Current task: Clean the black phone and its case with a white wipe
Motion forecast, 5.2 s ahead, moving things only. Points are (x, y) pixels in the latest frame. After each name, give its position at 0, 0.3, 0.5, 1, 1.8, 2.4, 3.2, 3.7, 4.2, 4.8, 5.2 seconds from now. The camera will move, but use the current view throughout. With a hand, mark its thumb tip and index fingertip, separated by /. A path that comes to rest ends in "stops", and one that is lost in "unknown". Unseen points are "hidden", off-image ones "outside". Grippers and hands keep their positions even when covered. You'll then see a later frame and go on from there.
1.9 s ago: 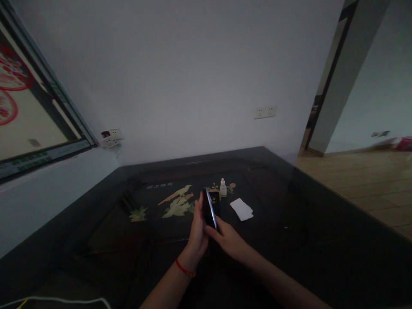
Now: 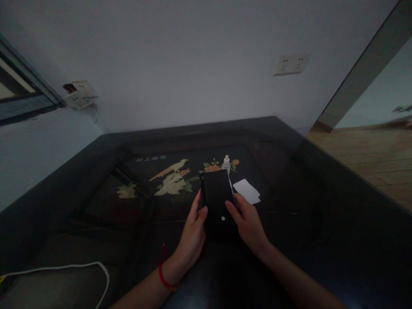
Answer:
black smartphone with blue back: (220, 202) (219, 202) (219, 202) (216, 202) (206, 193) (223, 214) (227, 217) (233, 223) (224, 220) (211, 196) (211, 192)
black phone case: (204, 197) (216, 203) (217, 203) (215, 203) (206, 194) (222, 214) (226, 217) (231, 223) (223, 219) (211, 196) (211, 192)
left hand: (208, 206)/(201, 190) (211, 208)/(203, 193) (213, 209)/(203, 193) (213, 208)/(201, 191) (203, 203)/(199, 186) (219, 216)/(219, 199) (220, 220)/(222, 200) (222, 227)/(225, 205) (215, 215)/(220, 203) (208, 189)/(206, 181) (209, 190)/(206, 184)
right hand: (226, 201)/(227, 207) (225, 202)/(228, 209) (225, 201)/(228, 207) (223, 205)/(230, 207) (218, 213)/(221, 216) (238, 187)/(233, 192) (238, 190)/(233, 193) (236, 194)/(230, 195) (246, 181)/(238, 179) (214, 196)/(215, 192) (215, 193)/(216, 188)

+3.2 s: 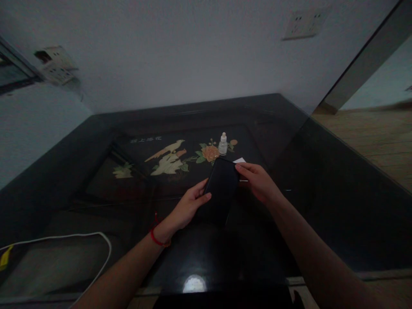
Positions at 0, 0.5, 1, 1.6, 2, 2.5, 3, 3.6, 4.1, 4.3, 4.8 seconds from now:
black smartphone with blue back: (220, 191) (226, 196) (217, 193) (206, 173) (206, 169) stops
black phone case: (220, 191) (226, 196) (217, 193) (206, 174) (206, 170) stops
white wipe: (240, 161) (240, 161) (240, 161) (240, 161) (240, 161) (238, 172) (226, 166) (222, 165) (224, 171) (226, 168) (226, 168)
left hand: (214, 194)/(217, 177) (216, 200)/(220, 181) (210, 190)/(215, 180) (203, 167)/(202, 160) (205, 169)/(202, 164) (188, 163)/(190, 158) (188, 162)/(184, 153) (193, 162)/(186, 153) (195, 167)/(188, 155) stops
right hand: (233, 166)/(228, 170) (231, 170)/(226, 172) (242, 157)/(234, 157) (210, 174)/(211, 170) (210, 171)/(213, 167) (238, 165)/(234, 158) (235, 181)/(229, 172) (219, 181)/(216, 171) (225, 168)/(223, 159) (223, 148)/(226, 142) (224, 152)/(225, 147)

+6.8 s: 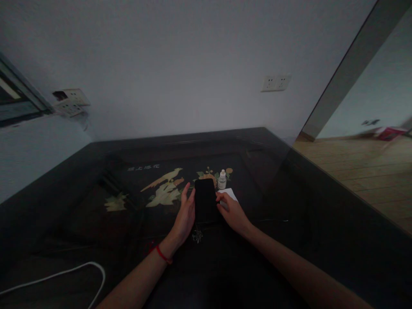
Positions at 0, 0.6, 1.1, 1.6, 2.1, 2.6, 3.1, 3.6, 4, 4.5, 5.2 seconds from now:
black smartphone with blue back: (206, 201) (205, 201) (206, 201) (206, 201) (207, 200) (212, 213) (208, 215) (202, 215) (200, 216) (201, 216) (205, 222)
black phone case: (206, 202) (205, 202) (206, 202) (206, 201) (207, 201) (212, 215) (208, 216) (202, 215) (200, 216) (201, 216) (205, 222)
left hand: (194, 195)/(188, 184) (192, 192)/(190, 184) (192, 192)/(192, 185) (197, 196)/(194, 185) (205, 203)/(200, 195) (202, 210)/(197, 193) (189, 211)/(188, 209) (183, 211)/(179, 204) (179, 210)/(177, 209) (179, 205)/(178, 202) (183, 212)/(180, 206)
right hand: (219, 206)/(216, 202) (220, 202)/(215, 197) (220, 204)/(214, 199) (220, 204)/(215, 196) (214, 202)/(213, 196) (228, 197)/(225, 186) (231, 211)/(224, 204) (232, 230)/(220, 211) (229, 229)/(221, 212) (230, 232)/(218, 210) (234, 220)/(222, 216)

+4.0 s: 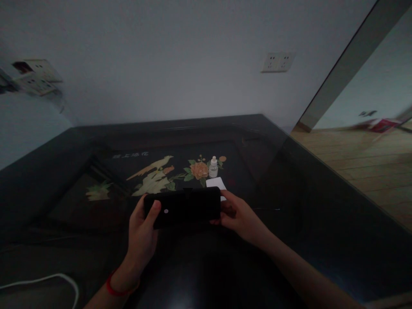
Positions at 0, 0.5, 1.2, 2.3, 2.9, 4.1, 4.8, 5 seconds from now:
black smartphone with blue back: (183, 207) (184, 207) (188, 213) (193, 218) (189, 216) (196, 228) (190, 224) (190, 224)
black phone case: (183, 207) (184, 207) (188, 213) (193, 218) (189, 216) (196, 228) (190, 224) (190, 224)
left hand: (160, 200)/(160, 199) (162, 194)/(162, 191) (167, 201)/(165, 196) (175, 198)/(176, 198) (170, 198)/(171, 195) (191, 238)/(198, 208) (164, 196)/(167, 205) (163, 196)/(165, 206)
right hand: (217, 219)/(209, 201) (218, 223)/(206, 199) (223, 210)/(211, 205) (224, 215)/(212, 212) (221, 216)/(206, 206) (222, 224)/(206, 213) (221, 221)/(205, 210) (221, 223)/(204, 210)

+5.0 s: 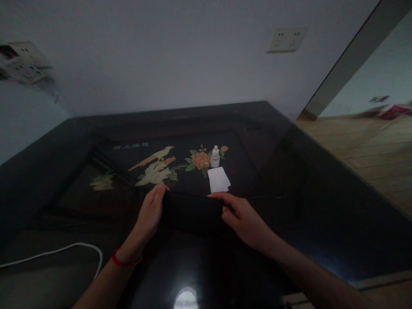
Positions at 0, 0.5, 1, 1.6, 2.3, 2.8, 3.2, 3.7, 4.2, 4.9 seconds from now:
black smartphone with blue back: (192, 212) (189, 224) (199, 195) (209, 245) (192, 244) (189, 220) hidden (191, 209) (193, 206) (196, 202)
black phone case: (192, 212) (189, 224) (194, 197) (199, 231) (187, 208) (178, 200) (180, 205) (171, 195) (177, 183) (177, 186)
left hand: (164, 186)/(167, 195) (167, 185)/(168, 197) (168, 185)/(170, 190) (184, 208)/(217, 223) (171, 199)/(195, 193) (171, 190)/(196, 193) (181, 199)/(187, 197) (167, 186)/(162, 184) (169, 175)/(163, 170) (167, 173)/(169, 163)
right hand: (223, 211)/(206, 199) (223, 213)/(206, 202) (221, 194)/(217, 175) (219, 205)/(205, 190) (211, 229)/(203, 213) (198, 228)/(196, 203) (209, 202)/(204, 186) (202, 185)/(202, 182) unknown

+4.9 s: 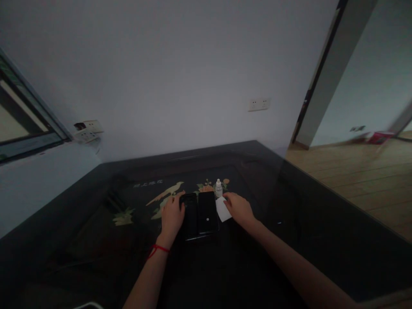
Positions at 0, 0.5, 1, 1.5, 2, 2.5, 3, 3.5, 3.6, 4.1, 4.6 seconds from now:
small white bottle cap: (218, 182) (218, 182) (218, 180) (218, 181) (221, 174) (229, 194) (221, 175) (218, 181) stops
left hand: (182, 204)/(182, 196) (214, 212)/(218, 205) (221, 191)/(217, 187) (221, 191)/(217, 189) (222, 191)/(216, 190) (222, 191)/(216, 190) (220, 192)/(216, 188) (220, 192)/(216, 187) (220, 192)/(216, 187) (223, 192)/(215, 186) (181, 212)/(176, 208)
right hand: (221, 206)/(222, 199) (231, 210)/(227, 203) (216, 181)/(218, 177) (215, 182)/(216, 179) (220, 170)/(221, 170) (230, 189)/(230, 187) (221, 171)/(222, 169) (215, 182)/(217, 178) (215, 182)/(217, 178) (232, 203)/(235, 199) (226, 203)/(228, 198)

